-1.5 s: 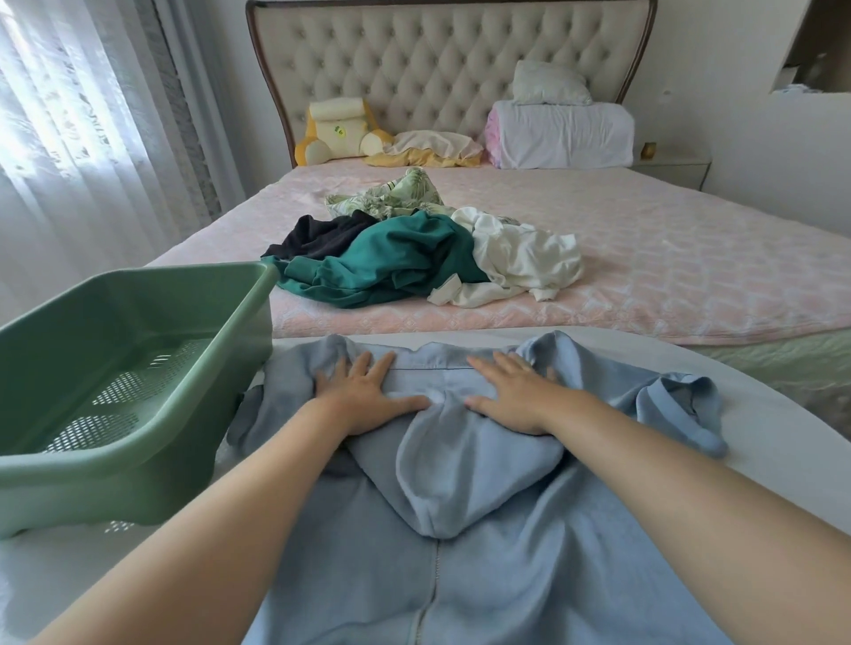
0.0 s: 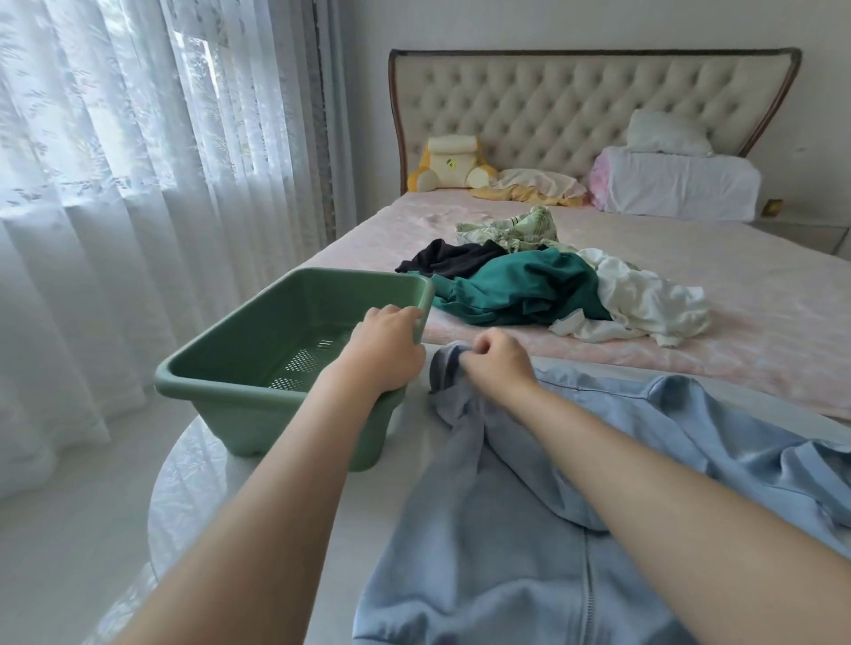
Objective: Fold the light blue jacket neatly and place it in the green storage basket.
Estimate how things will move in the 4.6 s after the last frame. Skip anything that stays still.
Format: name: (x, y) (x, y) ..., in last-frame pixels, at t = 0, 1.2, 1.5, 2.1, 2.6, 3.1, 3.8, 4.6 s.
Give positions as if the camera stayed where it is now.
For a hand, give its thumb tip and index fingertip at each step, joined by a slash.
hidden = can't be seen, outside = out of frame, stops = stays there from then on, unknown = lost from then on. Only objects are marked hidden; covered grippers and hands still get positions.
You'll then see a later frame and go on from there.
light blue jacket: (558, 512) (592, 531) (585, 529) (584, 535) (582, 532) (579, 515) (563, 501) (641, 532)
left hand: (416, 341)/(419, 313) (514, 442)/(545, 448) (548, 426)/(520, 405) (529, 440)/(538, 428) (549, 456)/(547, 397) (500, 371)/(498, 359) (521, 386)/(517, 371) (688, 416)/(690, 391)
right hand: (467, 356)/(474, 355) (578, 410)/(555, 377) (559, 384)/(553, 383) (588, 413)/(564, 419) (578, 407)/(559, 389) (541, 421)/(542, 383) (520, 401)/(536, 367) (767, 431)/(772, 429)

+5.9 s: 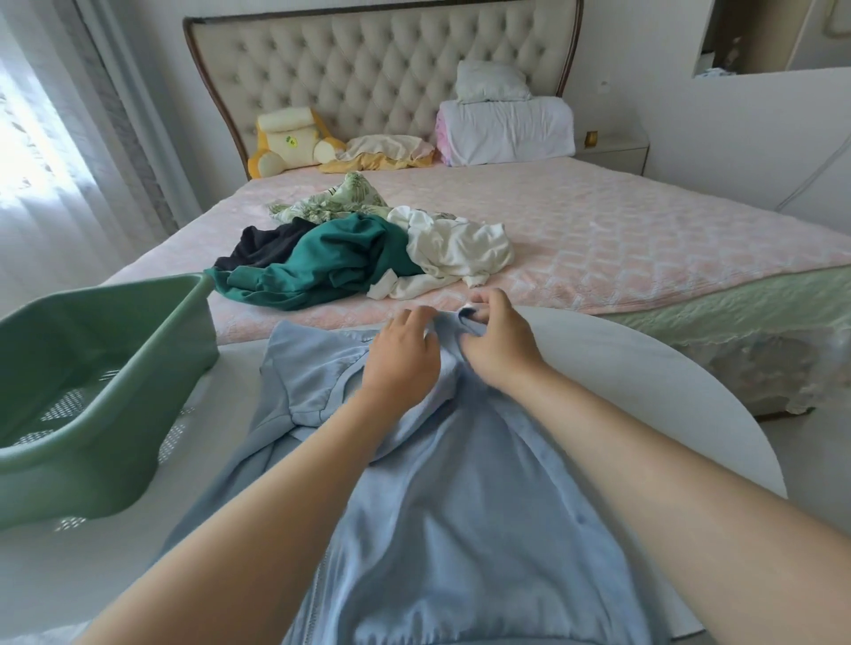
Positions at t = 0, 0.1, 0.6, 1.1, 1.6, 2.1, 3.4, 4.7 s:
light blue jacket: (432, 472) (420, 474) (412, 465) (406, 460) (409, 458) (385, 465) (412, 460) (418, 472)
left hand: (427, 333)/(431, 313) (403, 335)/(407, 316) (428, 362)/(432, 351) (415, 360)/(413, 344) (399, 356)/(405, 339) (320, 352)/(330, 330) (395, 370)/(390, 320) (350, 370)/(360, 361)
right hand: (461, 331)/(467, 302) (436, 333)/(443, 310) (461, 370)/(474, 344) (436, 369)/(436, 344) (418, 380)/(421, 343) (406, 367)/(403, 343) (419, 345)/(407, 307) (402, 371)/(406, 345)

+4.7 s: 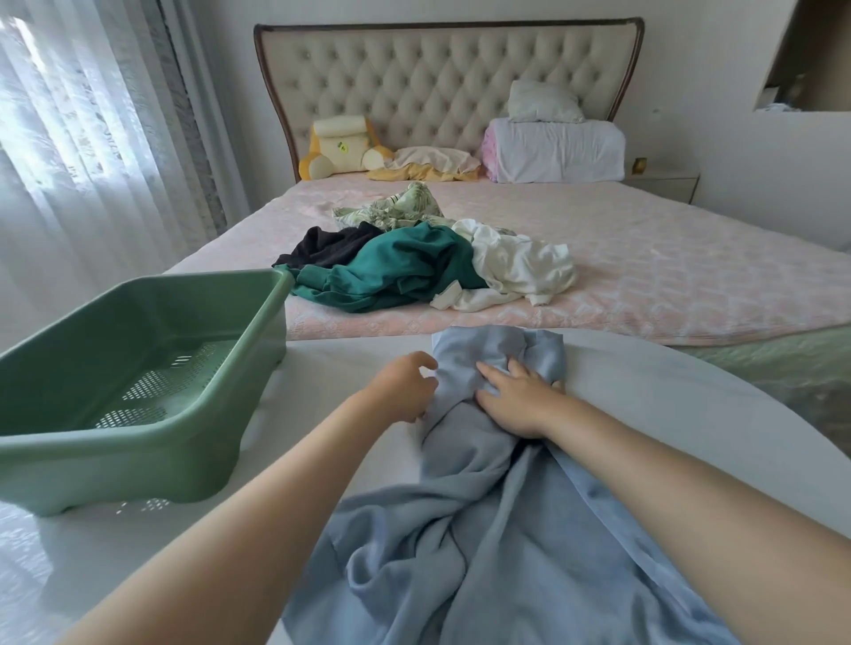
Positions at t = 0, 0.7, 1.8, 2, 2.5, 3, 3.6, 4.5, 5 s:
light blue jacket: (492, 492) (427, 455) (419, 485) (435, 469) (452, 488) (423, 498) (442, 470) (442, 433) (443, 442)
left hand: (431, 380)/(438, 371) (365, 363)/(366, 361) (372, 448)/(346, 460) (457, 537)/(468, 529) (415, 577)/(410, 473) (403, 445)/(402, 435) (380, 378)/(378, 365) (398, 380)/(378, 341) (411, 372)/(404, 342)
right hand: (479, 386)/(480, 359) (412, 360)/(414, 334) (429, 533)/(412, 486) (453, 440)/(451, 469) (509, 487)/(498, 450) (441, 480)/(415, 463) (426, 370)/(418, 377) (393, 321)/(381, 300) (415, 339)/(412, 319)

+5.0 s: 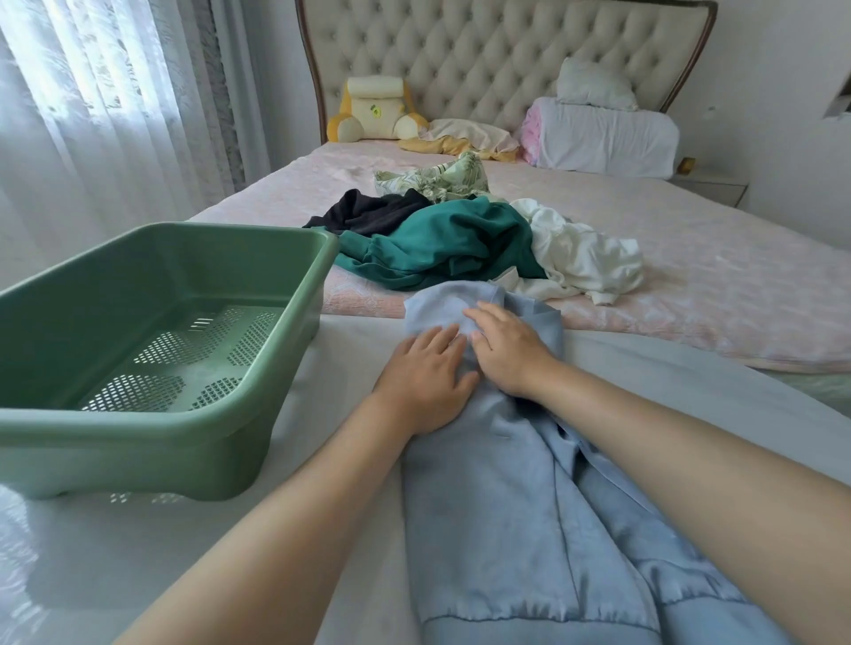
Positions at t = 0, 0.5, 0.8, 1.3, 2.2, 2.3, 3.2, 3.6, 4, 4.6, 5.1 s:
light blue jacket: (499, 452) (522, 468) (513, 454) (505, 442) (492, 441) (492, 439) (484, 446) (509, 491) (516, 491) (490, 492) (471, 492)
left hand: (473, 368)/(462, 331) (511, 373)/(496, 339) (501, 341)/(489, 331) (517, 369)/(496, 323) (402, 323)/(397, 310) (396, 315)/(386, 290) (455, 324)/(449, 297) (505, 411)/(508, 404) (584, 633)/(582, 545) (477, 518)/(439, 452) (491, 611)/(460, 477)
right hand: (474, 329)/(469, 306) (553, 386)/(537, 374) (553, 350)/(573, 348) (531, 330)/(551, 326) (462, 330)/(448, 312) (442, 350)/(438, 319) (467, 365)/(468, 327) (553, 461)/(548, 432) (579, 412)/(599, 427) (543, 517)/(514, 500) (476, 555)/(455, 469)

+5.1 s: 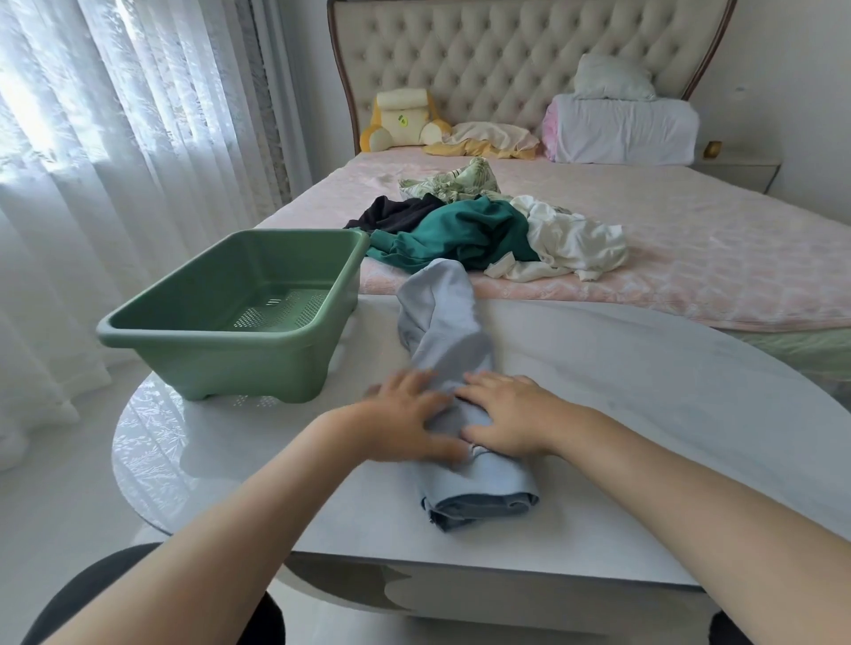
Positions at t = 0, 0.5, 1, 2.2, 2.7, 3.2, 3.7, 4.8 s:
light blue jacket: (456, 392) (453, 407) (460, 416) (456, 411) (457, 398) (451, 389) (450, 385) (460, 400)
left hand: (462, 449)/(450, 385) (448, 463)/(445, 446) (422, 322)/(417, 308) (441, 356)/(428, 316) (459, 442)/(447, 372) (522, 502)/(523, 454) (522, 457)/(535, 458) (434, 489)/(469, 456)
right hand: (459, 429)/(449, 384) (462, 439)/(473, 449) (461, 351)/(453, 333) (439, 361)/(439, 329) (453, 370)/(451, 337) (518, 416)/(476, 399) (503, 410)/(464, 383) (481, 492)/(454, 439)

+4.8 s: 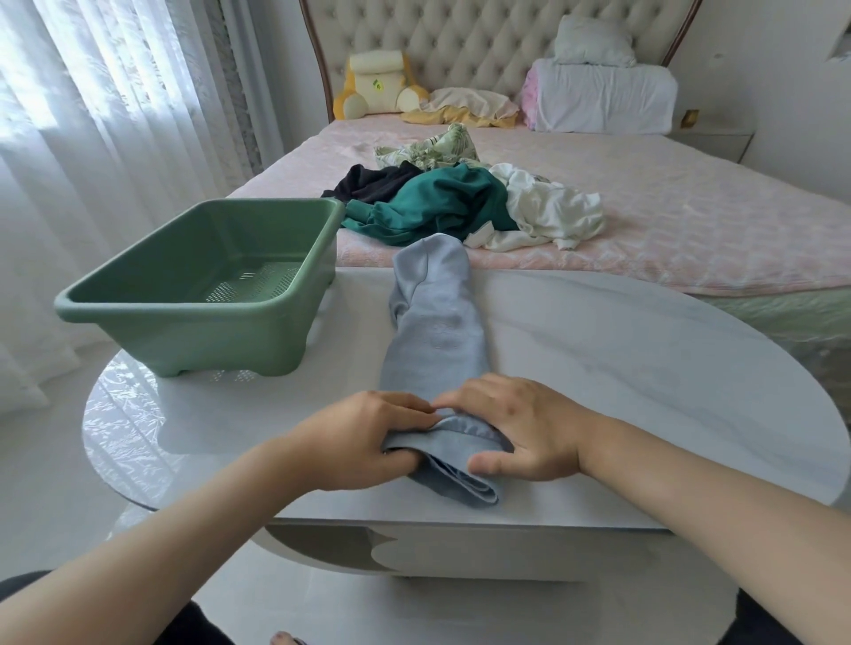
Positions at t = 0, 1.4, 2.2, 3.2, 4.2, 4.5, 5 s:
light blue jacket: (439, 366) (437, 322) (444, 322) (446, 350) (438, 340) (435, 339) (432, 344)
left hand: (414, 452)/(448, 420) (422, 380)/(428, 343) (412, 345)/(404, 345) (416, 343)/(397, 361) (381, 335)/(374, 352) (368, 319)/(369, 342) (373, 329)/(371, 316)
right hand: (460, 453)/(434, 405) (483, 388)/(467, 329) (489, 347)/(491, 350) (480, 334)/(492, 341) (485, 337)/(498, 321) (479, 335)/(489, 324) (474, 343)/(472, 324)

